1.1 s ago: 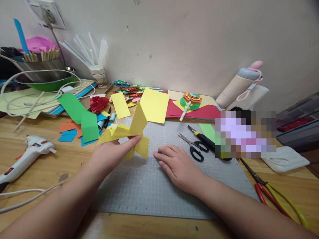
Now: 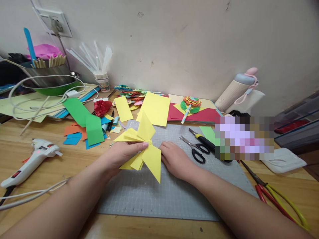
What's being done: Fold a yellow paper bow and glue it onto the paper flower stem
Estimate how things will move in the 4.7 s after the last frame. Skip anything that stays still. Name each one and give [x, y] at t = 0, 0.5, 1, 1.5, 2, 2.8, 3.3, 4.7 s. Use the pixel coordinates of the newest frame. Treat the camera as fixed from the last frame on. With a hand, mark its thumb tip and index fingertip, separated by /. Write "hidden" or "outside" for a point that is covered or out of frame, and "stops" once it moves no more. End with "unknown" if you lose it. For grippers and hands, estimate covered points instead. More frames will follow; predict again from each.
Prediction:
yellow paper bow: [146, 142] [160, 160] [163, 160] [164, 154] [166, 154] [159, 157] [154, 143] [161, 133]
left hand: [151, 143]/[150, 142] [161, 159]/[163, 154] [157, 150]/[160, 153] [155, 149]/[154, 150] [156, 149]/[150, 155] [156, 157]/[155, 160] [151, 144]/[150, 147] [151, 158]/[151, 145]
right hand: [159, 153]/[161, 157] [164, 158]/[164, 164] [165, 158]/[168, 162] [167, 152]/[165, 156] [171, 146]/[169, 154] [164, 153]/[163, 146] [170, 148]/[168, 136] [201, 126]/[168, 133]

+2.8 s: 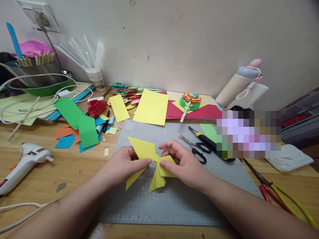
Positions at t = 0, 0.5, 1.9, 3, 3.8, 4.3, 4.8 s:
yellow paper bow: [156, 161] [150, 145] [157, 135] [156, 168] [157, 158] stops
left hand: [153, 161]/[152, 163] [146, 147]/[145, 150] [146, 164]/[145, 150] [143, 182]/[140, 182] [151, 157]/[148, 160] [151, 156]/[146, 160] [153, 154]/[143, 160]
right hand: [162, 156]/[161, 148] [168, 151]/[166, 137] [201, 125]/[165, 134] [167, 167]/[155, 157] [164, 161]/[159, 151] stops

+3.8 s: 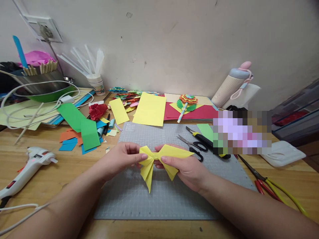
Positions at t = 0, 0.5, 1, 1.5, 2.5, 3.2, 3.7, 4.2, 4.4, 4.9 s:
yellow paper bow: [156, 157] [154, 156] [154, 155] [156, 155] [161, 152] [160, 151] [160, 152] [159, 154] [162, 151] [162, 150]
left hand: [150, 156]/[148, 159] [150, 154]/[146, 159] [152, 153]/[142, 159] [154, 154]/[144, 161] [151, 150]/[147, 158] [152, 150]/[147, 157] [150, 149]/[147, 154] [147, 145]/[143, 155] [150, 148]/[146, 159] [150, 152]/[145, 161]
right hand: [162, 158]/[157, 150] [161, 158]/[157, 150] [161, 157]/[156, 148] [159, 157]/[155, 154] [163, 151]/[158, 149] [163, 151]/[158, 149] [162, 153]/[157, 151] [162, 153]/[157, 152] [164, 150]/[159, 148] [164, 149]/[160, 148]

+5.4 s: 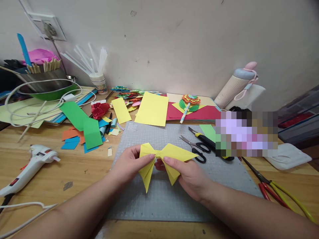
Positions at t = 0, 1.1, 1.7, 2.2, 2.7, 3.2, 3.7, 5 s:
yellow paper bow: [158, 154] [153, 164] [158, 163] [158, 163] [159, 164] [159, 163] [154, 156] [154, 155]
left hand: [159, 156]/[157, 157] [152, 160]/[150, 166] [159, 163]/[152, 166] [159, 163]/[152, 167] [159, 165]/[153, 168] [160, 165]/[153, 170] [156, 156]/[151, 160] [157, 157]/[150, 160]
right hand: [164, 158]/[160, 154] [179, 175]/[176, 170] [166, 164]/[173, 169] [163, 164]/[170, 169] [164, 164]/[170, 169] [163, 165]/[169, 170] [161, 159]/[157, 156] [164, 153]/[168, 160]

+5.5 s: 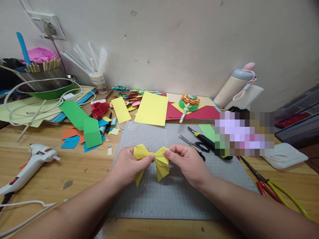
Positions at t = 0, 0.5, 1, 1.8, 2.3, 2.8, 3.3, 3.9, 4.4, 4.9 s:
yellow paper bow: [155, 155] [154, 155] [155, 155] [155, 158] [155, 158] [155, 158] [151, 153] [151, 153] [155, 156] [155, 145]
right hand: [164, 151]/[167, 159] [162, 162]/[164, 153] [164, 161]/[166, 150] [168, 156]/[168, 157] [169, 155]/[168, 158] [170, 154]/[172, 157] [164, 155]/[166, 164] [163, 156]/[169, 165] [161, 159]/[161, 163] [165, 149]/[170, 158]

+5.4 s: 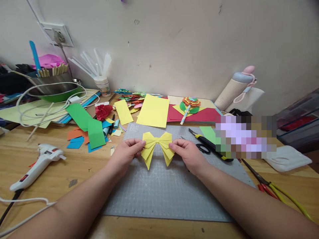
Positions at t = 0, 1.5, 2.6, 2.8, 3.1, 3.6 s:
yellow paper bow: [158, 141] [156, 159] [160, 172] stops
left hand: [147, 142]/[145, 147] [157, 157]/[153, 158] [156, 154]/[154, 155] [154, 155]/[153, 157] stops
right hand: [168, 144]/[170, 151] [170, 146]/[164, 149] [159, 171]/[152, 165] [158, 172]/[153, 166] [160, 173]/[156, 168] [161, 173]/[157, 168]

